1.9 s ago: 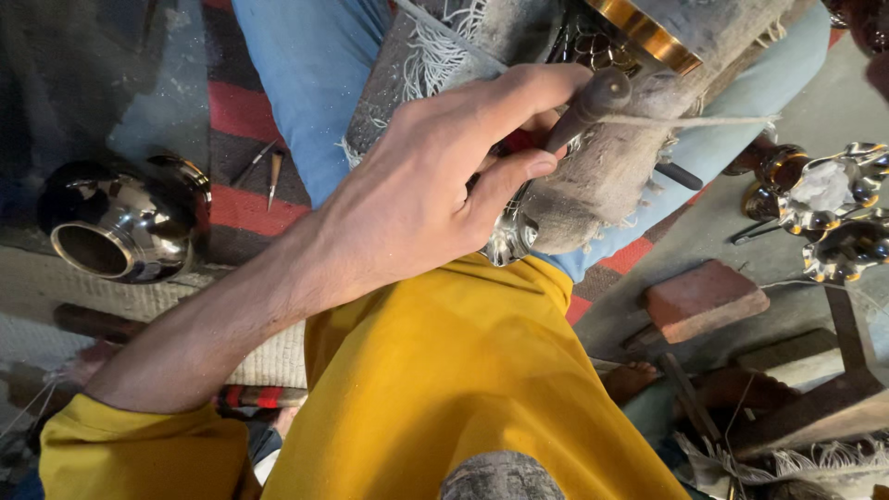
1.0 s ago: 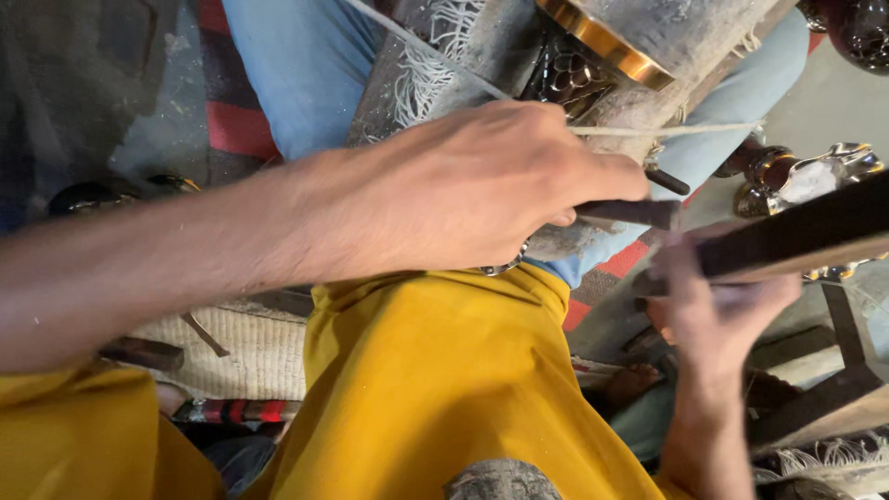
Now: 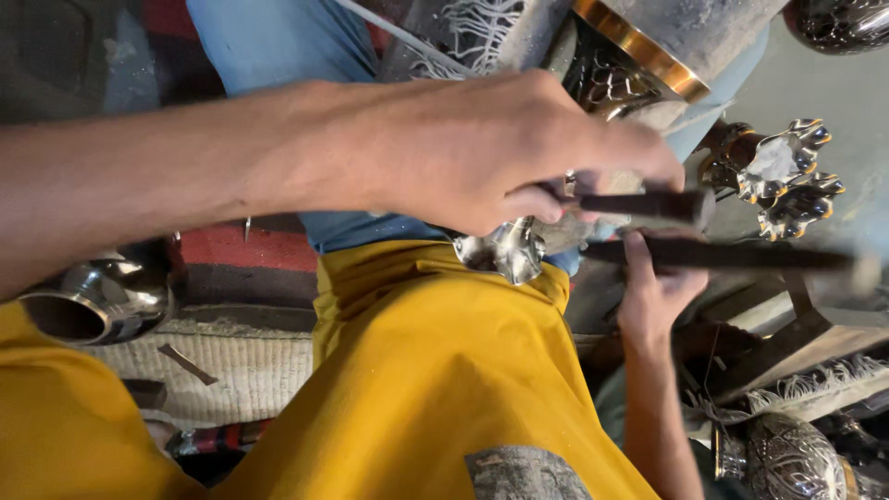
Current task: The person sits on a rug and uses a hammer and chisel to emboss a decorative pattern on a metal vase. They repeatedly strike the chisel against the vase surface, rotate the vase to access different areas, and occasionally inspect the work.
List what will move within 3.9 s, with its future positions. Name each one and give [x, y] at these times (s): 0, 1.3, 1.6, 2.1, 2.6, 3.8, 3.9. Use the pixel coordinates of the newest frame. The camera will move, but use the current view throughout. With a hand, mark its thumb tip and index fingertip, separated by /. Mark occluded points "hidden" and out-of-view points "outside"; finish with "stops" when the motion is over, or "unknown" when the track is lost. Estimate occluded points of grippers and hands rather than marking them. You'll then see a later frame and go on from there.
dark steel chisel: [632, 206] [602, 165] [554, 125] [595, 162] [595, 208] [416, 196] [442, 273]
flat wooden mallet: [736, 257] [866, 165] [751, 41] [756, 66] [715, 209] [654, 263] [599, 295]
left hand: [568, 217]/[661, 204] [552, 195]/[629, 145] [531, 183]/[569, 104] [543, 200]/[600, 147] [505, 197]/[600, 191] [431, 232]/[444, 190] [444, 306]/[460, 268]
right hand: [641, 234]/[661, 234] [762, 171]/[781, 174] [743, 92]/[769, 80] [722, 119]/[749, 90] [704, 245]/[734, 214] [647, 242]/[670, 243] [567, 281]/[580, 272]

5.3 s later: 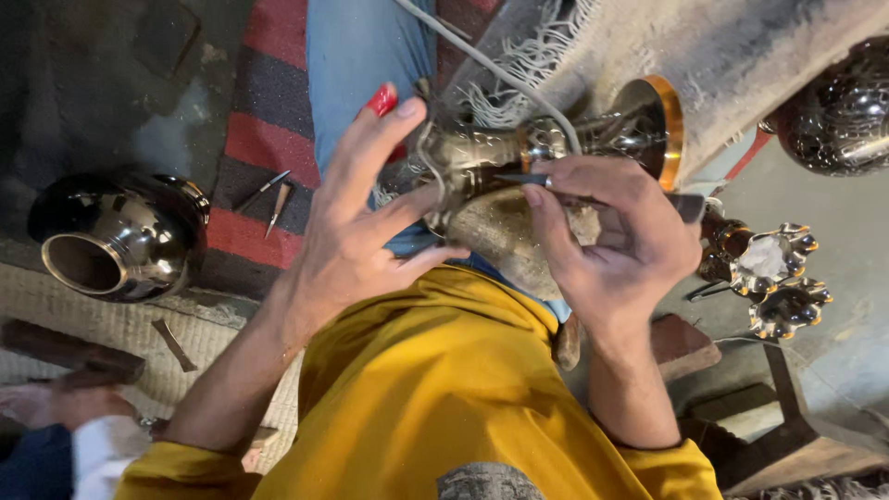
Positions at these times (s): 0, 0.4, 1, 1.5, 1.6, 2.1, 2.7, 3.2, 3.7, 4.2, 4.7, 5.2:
engraved metal vase with fluted mouth and copper-rimmed base: [546, 150] [554, 164] [551, 163] [553, 161] [553, 164] [549, 160] [542, 146] [536, 134] [536, 138] [547, 139] stops
dark steel chisel: [597, 192] [613, 209] [613, 230] [617, 232] [621, 232] [625, 231] [610, 209] [602, 159] [599, 166] [599, 190] [601, 195] [608, 203]
left hand: [457, 248]/[433, 195] [449, 251]/[430, 220] [473, 260]/[463, 220] [473, 279]/[466, 215] [469, 283]/[469, 216] [472, 280]/[461, 202] [462, 268]/[435, 162] [450, 227]/[398, 54] [439, 238]/[435, 136] [453, 265]/[439, 134] [446, 273]/[432, 134] [437, 276]/[432, 121]
right hand: [542, 191]/[569, 170] [549, 203]/[582, 185] [541, 208]/[569, 211] [540, 219]/[569, 219] [542, 220]/[568, 219] [537, 230]/[562, 220] [527, 220]/[549, 213] [524, 172]/[539, 164] [528, 171]/[549, 148] [525, 177]/[552, 174] [530, 185]/[552, 182] [535, 211]/[540, 199]

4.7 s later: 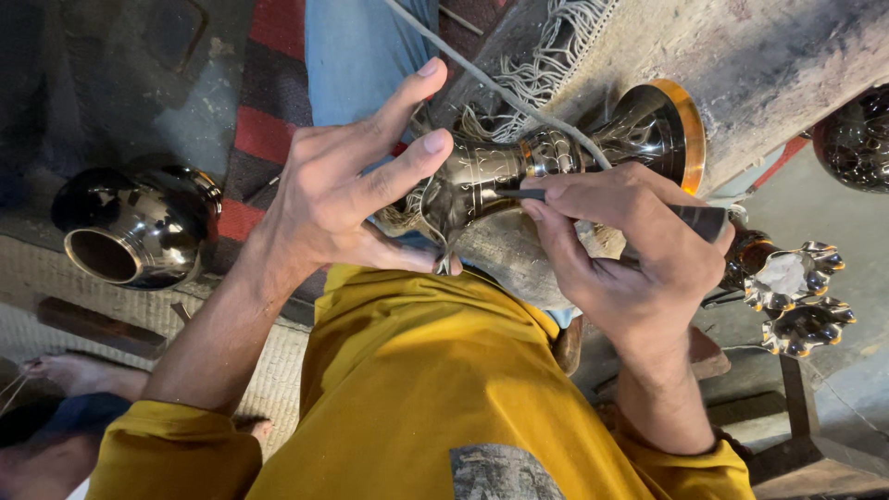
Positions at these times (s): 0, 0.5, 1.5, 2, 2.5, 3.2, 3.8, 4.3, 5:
engraved metal vase with fluted mouth and copper-rimmed base: [551, 160] [553, 158] [565, 141] [569, 144] [563, 143] [569, 143] [572, 139] [571, 143] [569, 185]
dark steel chisel: [611, 207] [618, 215] [638, 183] [626, 187] [626, 188] [632, 193] [636, 194] [630, 193] [720, 177]
left hand: [452, 270]/[434, 145] [443, 273]/[438, 126] [443, 235]/[440, 96] [465, 269]/[436, 84] [462, 275]/[427, 75] [469, 281]/[425, 70] [469, 278]/[424, 59] [469, 268]/[421, 50] [533, 307]/[485, 257]
right hand: [539, 190]/[559, 192] [542, 217]/[546, 210] [566, 176]/[599, 157] [550, 173]/[587, 166] [551, 180]/[580, 172] [563, 180]/[585, 174] [556, 182]/[576, 183] [551, 197]/[564, 202] [649, 103]/[739, 138]

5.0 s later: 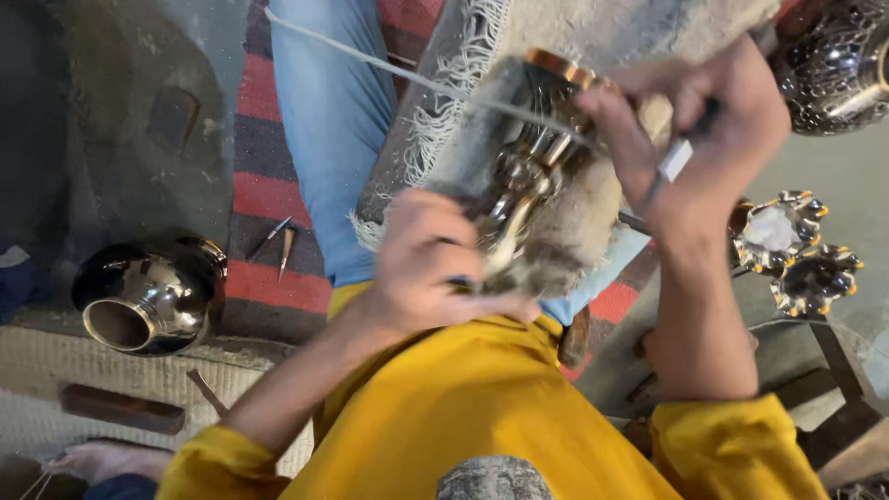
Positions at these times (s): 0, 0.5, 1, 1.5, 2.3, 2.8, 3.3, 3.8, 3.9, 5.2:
engraved metal vase with fluted mouth and copper-rimmed base: [528, 169] [543, 158] stops
dark steel chisel: [681, 153] [708, 185] [740, 180] [592, 149] [585, 191] [595, 200] [564, 188] [584, 214] [593, 231] [628, 246]
flat wooden mallet: [575, 339] [575, 339] [575, 339] [575, 339] [709, 288] [745, 190] [664, 163] [739, 220] [717, 239] [750, 279]
white cord: [472, 99] [489, 94] [516, 84] [507, 141] stops
left hand: [538, 314]/[478, 269] [380, 108]/[356, 69] [405, 111]/[409, 59] [577, 179]/[593, 114] [551, 220]/[600, 156] [529, 226]/[619, 168] [545, 217]/[576, 156] [520, 236]/[605, 187] [518, 243]/[602, 212] [542, 224]/[646, 214]
right hand: [598, 104]/[686, 114] [641, 105]/[693, 141] [712, 124]/[748, 152] [661, 201]/[711, 155] [645, 332]/[693, 287] [676, 212]/[690, 224] [665, 188]/[661, 179] [664, 233]/[683, 236] [643, 255]/[665, 255] [686, 271]/[725, 257]

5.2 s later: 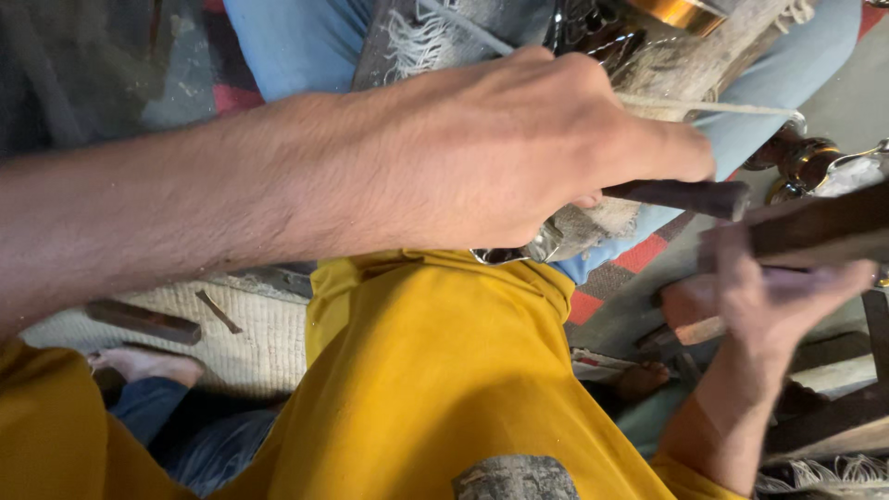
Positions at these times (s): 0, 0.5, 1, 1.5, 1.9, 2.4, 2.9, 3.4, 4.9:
dark steel chisel: [667, 194] [654, 160] [598, 83] [597, 89] [662, 136] [671, 234] [710, 220] [721, 252] [651, 148]
flat wooden mallet: [806, 233] [855, 185] [874, 178] outside outside [842, 269] outside outside outside
left hand: [568, 160]/[698, 157] [584, 170]/[677, 143] [565, 136]/[599, 54] [568, 147]/[600, 56] [582, 180]/[650, 127] [600, 192]/[691, 214] [625, 202]/[759, 196] [650, 256]/[780, 250] [607, 187]/[664, 121]
right hand: [730, 217]/[782, 205] [769, 201]/[785, 198] [751, 125]/[759, 114] [785, 155]/[794, 145] [810, 201]/[820, 190] [783, 285]/[881, 302] [792, 297]/[829, 310] [879, 307]/outside [877, 204]/outside

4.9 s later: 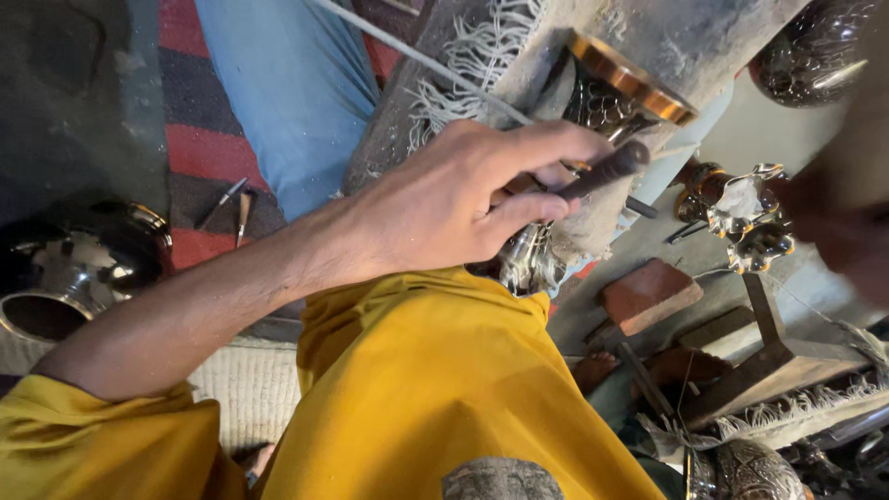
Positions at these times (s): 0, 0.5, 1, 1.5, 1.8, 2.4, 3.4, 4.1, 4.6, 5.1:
engraved metal vase with fluted mouth and copper-rimmed base: [583, 146] [583, 146] [583, 146] [566, 173] [560, 162] [569, 107] stops
dark steel chisel: [597, 176] [607, 217] [594, 286] [479, 148] [570, 133] [606, 223] [612, 211] [571, 141] [599, 154] [608, 177]
flat wooden mallet: [854, 153] [837, 251] [830, 377] [593, 284] [634, 217] [723, 198] [733, 225] [766, 90] [765, 84] [776, 194]
left hand: [564, 210]/[606, 154] [567, 237]/[634, 197] [557, 279]/[628, 284] [521, 178]/[506, 127] [564, 189]/[574, 125] [536, 212]/[624, 201] [536, 197]/[628, 187] [545, 167]/[582, 119] [558, 183]/[602, 133] [566, 204]/[623, 163]
right hand: [744, 206]/[759, 192] [748, 265]/[768, 251] [734, 293]/[778, 305] [560, 277]/[587, 267] [550, 253]/[561, 233] [647, 216]/[684, 209] [666, 222]/[695, 216] [713, 131]/[715, 131] [706, 151]/[714, 142] [693, 210]/[712, 218]

